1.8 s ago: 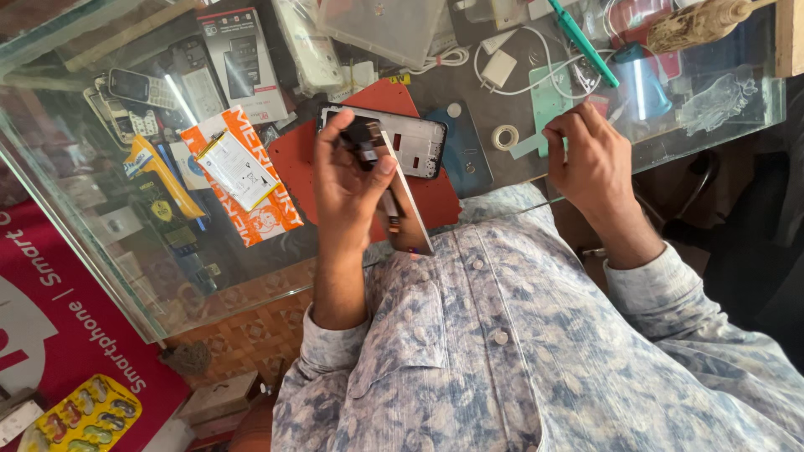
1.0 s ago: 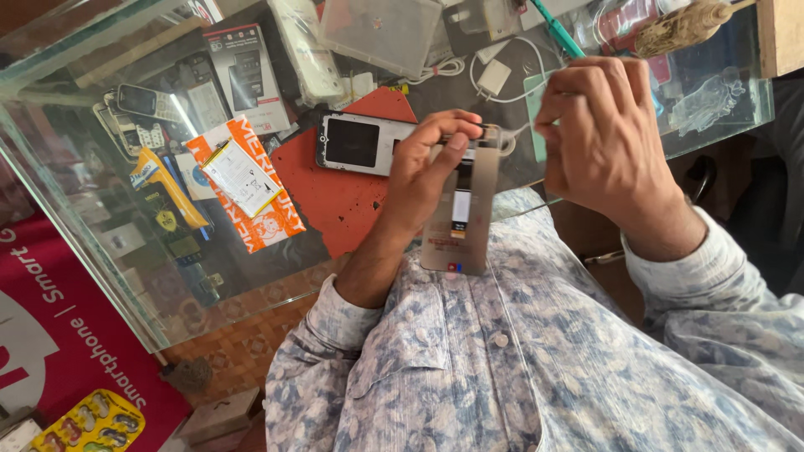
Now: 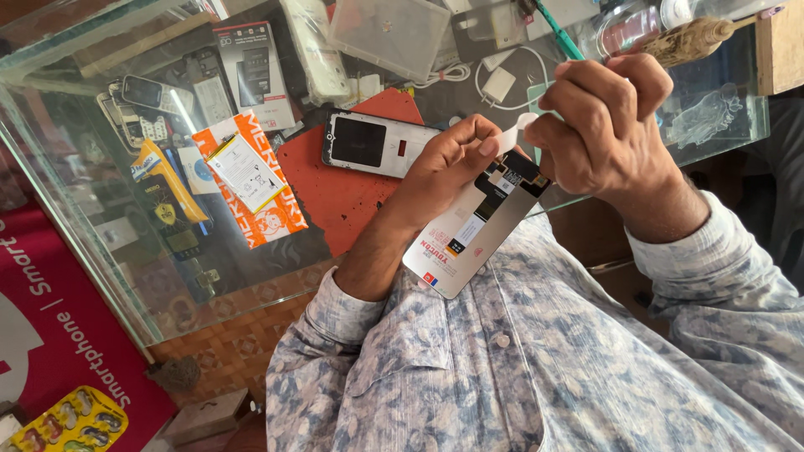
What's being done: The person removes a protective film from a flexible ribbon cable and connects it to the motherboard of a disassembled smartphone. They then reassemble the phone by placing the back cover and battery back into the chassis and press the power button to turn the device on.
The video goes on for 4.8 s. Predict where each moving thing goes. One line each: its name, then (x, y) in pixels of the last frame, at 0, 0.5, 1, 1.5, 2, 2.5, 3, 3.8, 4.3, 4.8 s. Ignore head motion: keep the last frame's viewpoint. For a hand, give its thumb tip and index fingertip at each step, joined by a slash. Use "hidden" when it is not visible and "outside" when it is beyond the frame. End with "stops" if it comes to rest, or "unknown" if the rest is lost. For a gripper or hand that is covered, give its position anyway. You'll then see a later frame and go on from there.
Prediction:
phone display panel with ribbon cable: (479, 221) (467, 222) (472, 220) (472, 221) (481, 214) (495, 217) stops
white tape strip: (513, 133) (519, 153) (498, 181) (496, 164) (494, 150) stops
left hand: (491, 140)/(503, 150) (485, 161)/(485, 164) (488, 169)/(487, 167) (484, 168)/(472, 167) (478, 176)/(485, 136) (474, 158)/(474, 137) (469, 149)/(472, 144) stops
right hand: (531, 114)/(544, 129) (576, 163)/(565, 149) (553, 203)/(522, 141) (509, 165)/(526, 151) (517, 139)/(529, 142) (517, 137)/(534, 139) (522, 139)/(539, 142) (528, 148)/(539, 145) stops

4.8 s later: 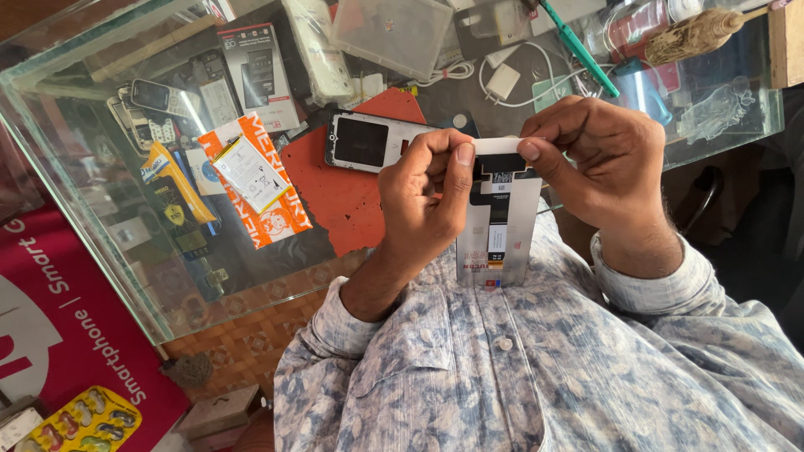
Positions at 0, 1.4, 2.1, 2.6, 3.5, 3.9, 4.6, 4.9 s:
white tape strip: (496, 146) (499, 147) (500, 151) (504, 150) (509, 153) (500, 165) (510, 167) (513, 172)
left hand: (468, 150)/(471, 147) (463, 153)/(466, 153) (459, 159)/(465, 154) (479, 156)/(479, 150) (475, 161)/(475, 153) (475, 170)/(478, 162) (500, 172)/(501, 165) (503, 179)/(505, 168)
right hand: (526, 147)/(537, 142) (537, 143)/(533, 138) (533, 152)/(531, 147) (539, 151)/(534, 143) (541, 167)/(531, 146) (523, 167)/(526, 159) (523, 173)/(524, 176) (530, 176)/(529, 181)

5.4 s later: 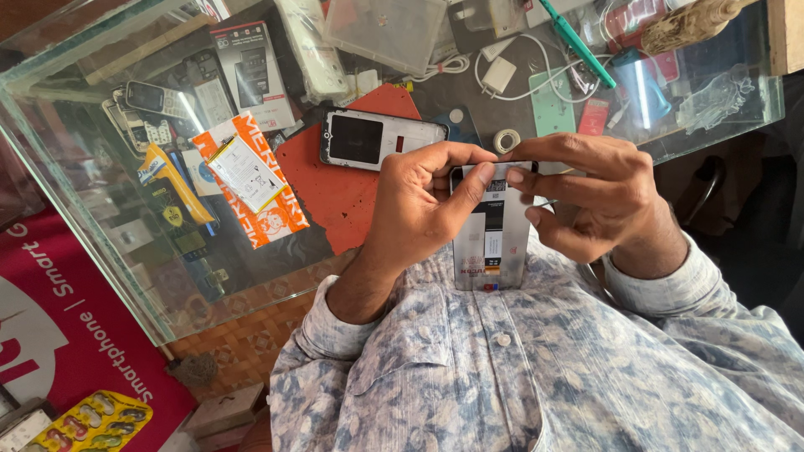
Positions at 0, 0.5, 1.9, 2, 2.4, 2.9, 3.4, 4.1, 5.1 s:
phone display panel with ribbon cable: (492, 226) (500, 204) (483, 216) (483, 217) (487, 222) (490, 223) (493, 235) (491, 234) (485, 239)
white tape strip: (507, 167) (512, 190) hidden hidden hidden hidden hidden hidden hidden
left hand: (487, 170)/(492, 161) (492, 211)/(491, 186) (495, 224)/(482, 210) (495, 227)/(483, 209) (497, 229)/(485, 209) (501, 231)/(492, 213) (503, 241)/(495, 222) (504, 236)/(492, 217) (499, 234)/(491, 211)
right hand: (538, 198)/(517, 168) (517, 216)/(530, 155) (515, 209)/(527, 195) (504, 210)/(515, 206) (505, 208)/(518, 209) (502, 216)/(518, 211) (507, 235)/(516, 216) (506, 229)/(523, 224) (497, 236)/(497, 239)

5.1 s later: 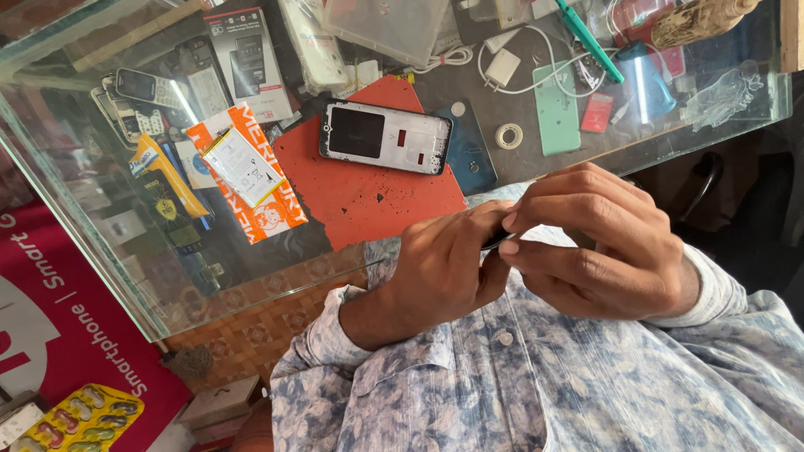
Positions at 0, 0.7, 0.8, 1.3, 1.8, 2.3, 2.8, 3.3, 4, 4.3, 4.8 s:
phone display panel with ribbon cable: (495, 239) (500, 242) (503, 243) (510, 242) (513, 247) (509, 259) (514, 257) (516, 253) (509, 234) stops
left hand: (508, 233)/(501, 210) (512, 240)/(506, 218) (512, 240)/(503, 218) (517, 235)/(503, 210) (521, 241)/(510, 217) (518, 250)/(511, 231) (520, 251)/(514, 227) (514, 245)/(506, 220) (509, 233)/(492, 217) (513, 227)/(495, 211) (507, 220)/(491, 205)
right hand: (508, 237)/(509, 240) (513, 225)/(529, 231) (512, 225)/(534, 234) (506, 238)/(536, 228) (518, 249)/(541, 231) (512, 261)/(531, 240) (515, 257)/(544, 260) (510, 273)/(537, 260) (537, 213)/(558, 216) (515, 228)/(526, 237) (521, 227)/(534, 236)

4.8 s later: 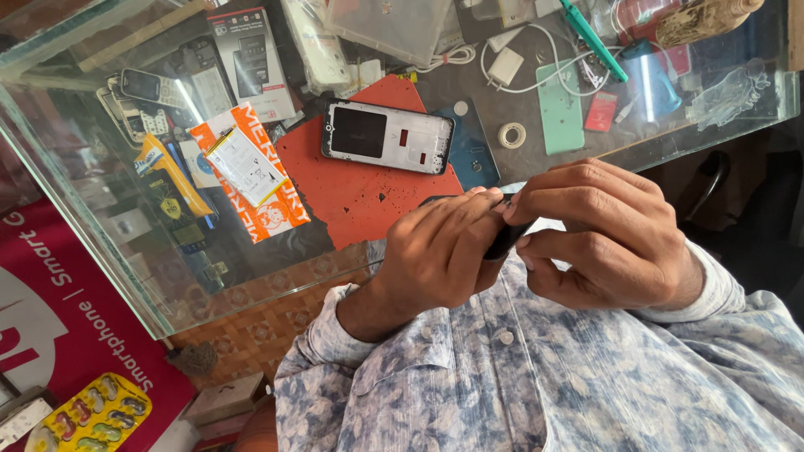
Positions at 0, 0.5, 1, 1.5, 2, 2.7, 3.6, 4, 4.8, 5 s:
phone display panel with ribbon cable: (504, 235) (504, 239) (502, 236) (513, 239) (492, 215) (476, 96) (463, 83) (465, 86) (444, 156) (447, 161)
white tape strip: hidden hidden hidden hidden hidden (500, 177) (479, 161) hidden hidden hidden
black and silver phone chassis: (387, 137) (387, 137) (387, 137) (387, 137) (387, 137) (387, 137) (364, 145) (371, 149) (387, 161) (391, 158)
left hand: (507, 219)/(492, 203) (501, 227)/(494, 203) (508, 223)/(490, 209) (515, 240)/(497, 222) (507, 239)/(489, 205) (353, 158)/(298, 143) (349, 162)/(312, 122) (363, 181)/(307, 112) (388, 189)/(334, 106) (390, 181)/(337, 105)
right hand: (521, 226)/(534, 235) (518, 232)/(531, 239) (514, 229)/(527, 237) (541, 235)/(567, 221) (515, 205)/(524, 187) (501, 153)/(507, 110) (517, 79)/(438, 76) (487, 148)/(479, 76) (472, 201)/(440, 121) (479, 202)/(442, 126)

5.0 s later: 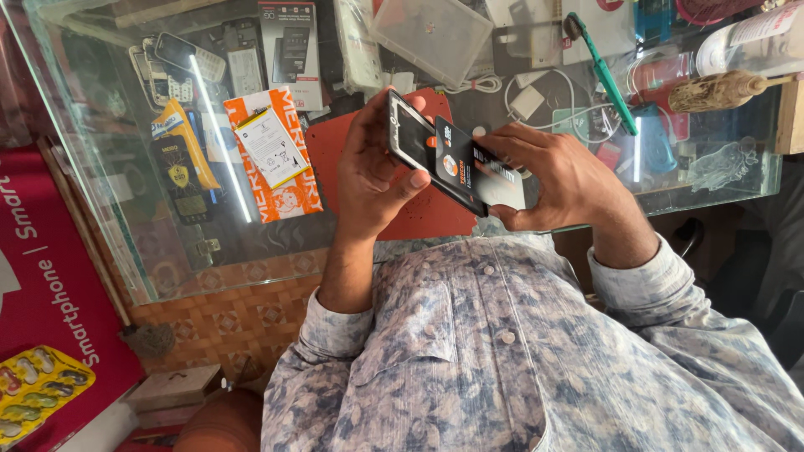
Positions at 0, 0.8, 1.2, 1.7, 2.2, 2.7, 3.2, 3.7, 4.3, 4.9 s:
phone display panel with ribbon cable: (479, 168) (488, 126) (491, 124) (484, 127) (493, 137) (504, 149) (493, 153) (484, 159) (477, 165) (476, 170)
black and silver phone chassis: (431, 154) (451, 158) (450, 157) (453, 156) (458, 157) (463, 156) (468, 159) (466, 163) (467, 167) (474, 174)
left hand: (428, 176)/(388, 95) (447, 145)/(417, 91) (443, 143)/(417, 89) (445, 156)/(419, 85) (454, 177)/(423, 92) (461, 184)/(431, 93) (466, 186)/(437, 94) (473, 197)/(446, 102) (479, 212)/(454, 111) (475, 178)/(447, 100)
right hand: (502, 213)/(480, 135) (521, 203)/(520, 91) (508, 197)/(515, 102) (516, 169)/(496, 119) (510, 189)/(506, 126) (498, 217)/(505, 114) (494, 219)/(499, 117) (485, 231)/(490, 129) (481, 239)/(483, 154) (463, 232)/(464, 150)

